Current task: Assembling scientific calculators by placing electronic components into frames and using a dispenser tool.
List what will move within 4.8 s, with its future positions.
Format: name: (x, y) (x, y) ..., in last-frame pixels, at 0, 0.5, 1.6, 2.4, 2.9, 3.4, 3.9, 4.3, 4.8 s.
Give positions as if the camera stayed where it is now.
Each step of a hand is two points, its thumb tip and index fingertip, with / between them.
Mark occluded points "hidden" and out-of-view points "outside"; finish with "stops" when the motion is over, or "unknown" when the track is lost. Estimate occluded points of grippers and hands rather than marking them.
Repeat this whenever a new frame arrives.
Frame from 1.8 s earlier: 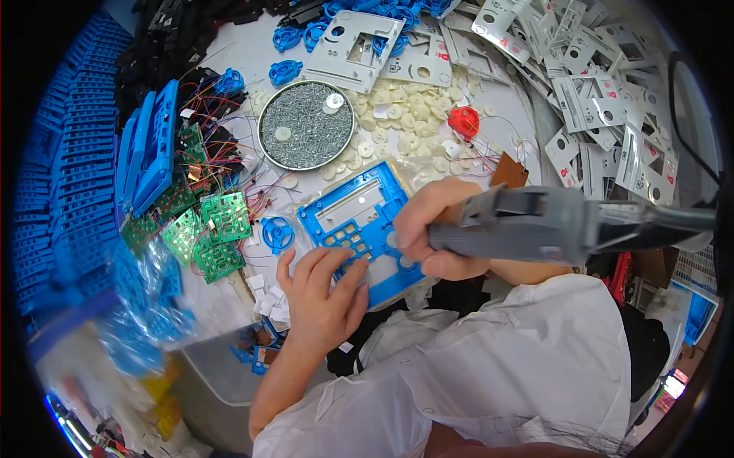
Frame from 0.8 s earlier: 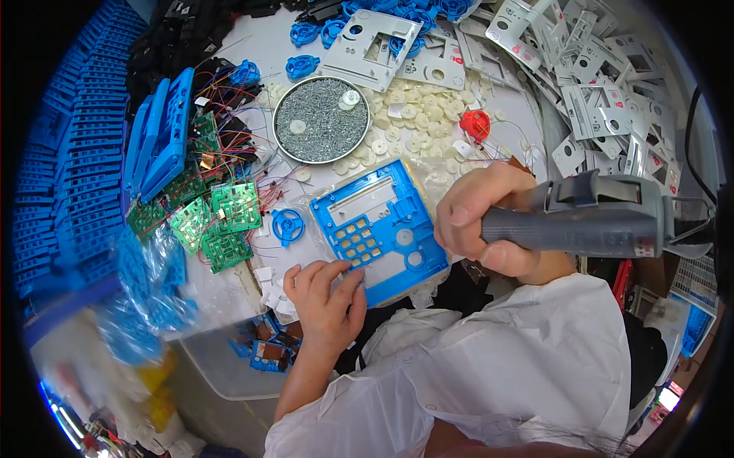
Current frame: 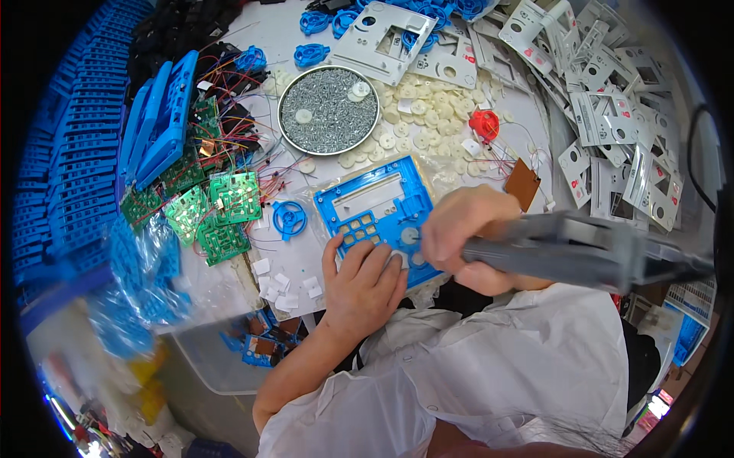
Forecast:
gray electric screwdriver: (562, 252) (550, 229) (572, 176) (567, 13) stops
blue and white keypad panel: (382, 226) (378, 226) (381, 224) (309, 190) (350, 248) (363, 266) (365, 259) (362, 234) (379, 227)
left hand: (400, 274)/(396, 260) (395, 271)/(398, 256) (399, 272)/(406, 250) (275, 283)/(281, 268) (240, 258)/(272, 226) (248, 259)/(297, 228) (279, 265)/(299, 224) (378, 305)/(376, 275) (402, 291)/(405, 276)
right hand: (440, 273)/(428, 256) (451, 263)/(421, 221) (475, 227)/(439, 161) (569, 9)/(619, 2) (385, 244)/(357, 148) (373, 239)/(343, 206) (382, 243)/(347, 191) (392, 237)/(388, 189) (520, 200)/(582, 140)

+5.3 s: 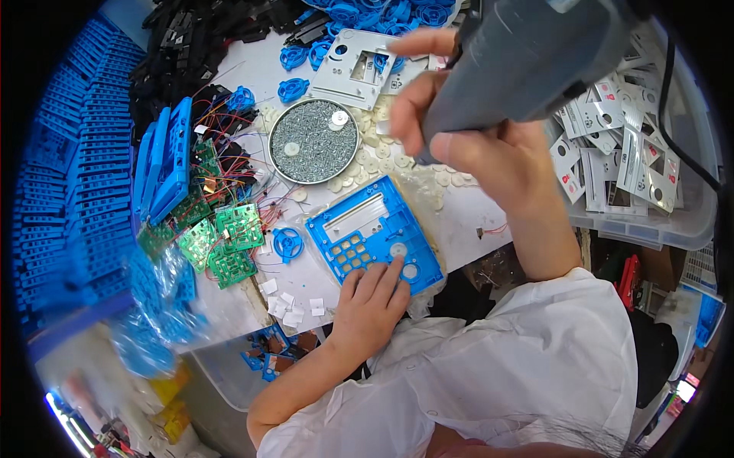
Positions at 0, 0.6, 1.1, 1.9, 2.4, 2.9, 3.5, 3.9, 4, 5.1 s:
gray electric screwdriver: (522, 63) (503, 257) (546, 270) (557, 239) (491, 242) (480, 211) (575, 188) (580, 187) (576, 187) (512, 265)
left hand: (400, 302)/(402, 284) (403, 303)/(408, 285) (403, 304)/(402, 294) (401, 302)/(401, 292) (401, 304)/(400, 292) (405, 298)/(404, 283) (396, 308)/(394, 299) (396, 308)/(393, 302) (397, 307)/(393, 302) (401, 301)/(397, 293)
right hand: (425, 144)/(410, 52) (414, 286)/(409, 268) (428, 293)/(427, 278) (451, 287)/(420, 255) (406, 277)/(395, 258) (394, 262)/(391, 242) (482, 251)/(456, 203) (473, 254)/(449, 203) (471, 252)/(447, 203) (405, 285)/(406, 266)

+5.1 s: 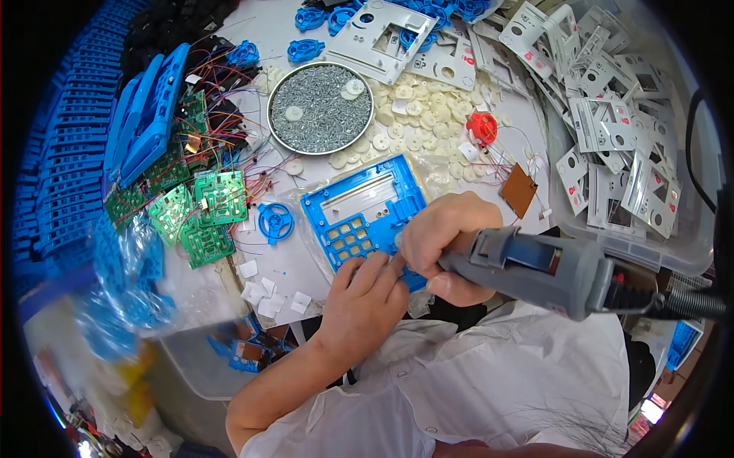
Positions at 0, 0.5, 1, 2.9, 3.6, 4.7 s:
gray electric screwdriver: (530, 269) (538, 243) (613, 156) (587, 35) stops
blue rubber keypad: hidden hidden hidden hidden (150, 254) (385, 310)
left hand: (396, 297)/(395, 289) (402, 298)/(400, 282) (399, 304)/(407, 279) (263, 261)/(256, 257) (164, 270)/(155, 268) (306, 302)/(325, 294)
right hand: (422, 282)/(424, 260) (442, 283)/(424, 244) (466, 185)/(465, 126) (430, 289)/(418, 284) (418, 286)/(407, 281) (398, 289)/(377, 281)

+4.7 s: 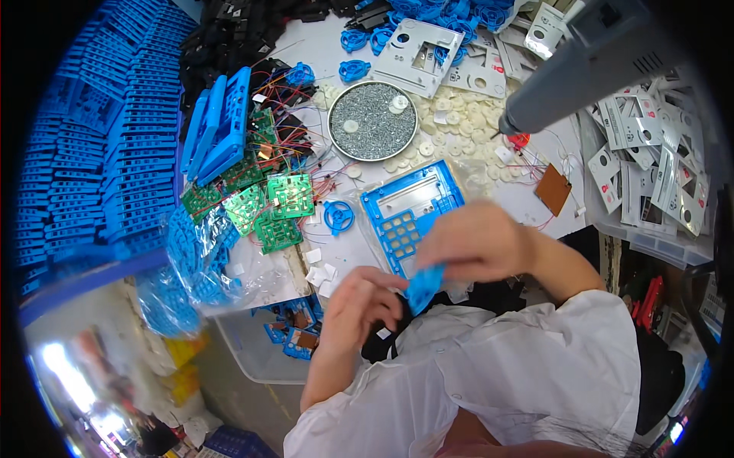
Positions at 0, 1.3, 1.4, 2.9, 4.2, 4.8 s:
blue rubber keypad: (423, 286) (400, 234) (401, 234) hidden (399, 239) hidden
green and brown circuit board with wires: hidden hidden hidden (320, 258) (291, 255) (308, 269)
left hand: (361, 281)/(377, 276) (388, 281)/(398, 261) (388, 282)/(398, 262) (325, 292)/(328, 289) (262, 278)/(264, 263) (271, 281)/(262, 261)
right hand: (436, 271)/(418, 261) (440, 251)/(431, 239) (444, 256)/(434, 244) (332, 251)/(309, 249) (373, 217)/(369, 203) (353, 286)/(346, 270)

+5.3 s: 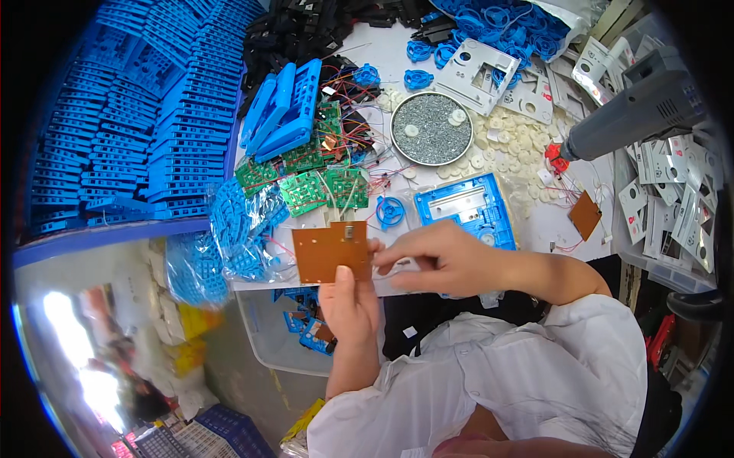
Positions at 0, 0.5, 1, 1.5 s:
green and brown circuit board with wires: (331, 253) (352, 257) (350, 262) (338, 253)
left hand: (335, 267)/(335, 234) (354, 273)/(362, 255) (352, 274)/(349, 243) (340, 267)/(338, 231)
right hand: (396, 285)/(381, 269) (419, 225)/(390, 195) (408, 258)/(397, 241) (420, 251)/(422, 245)

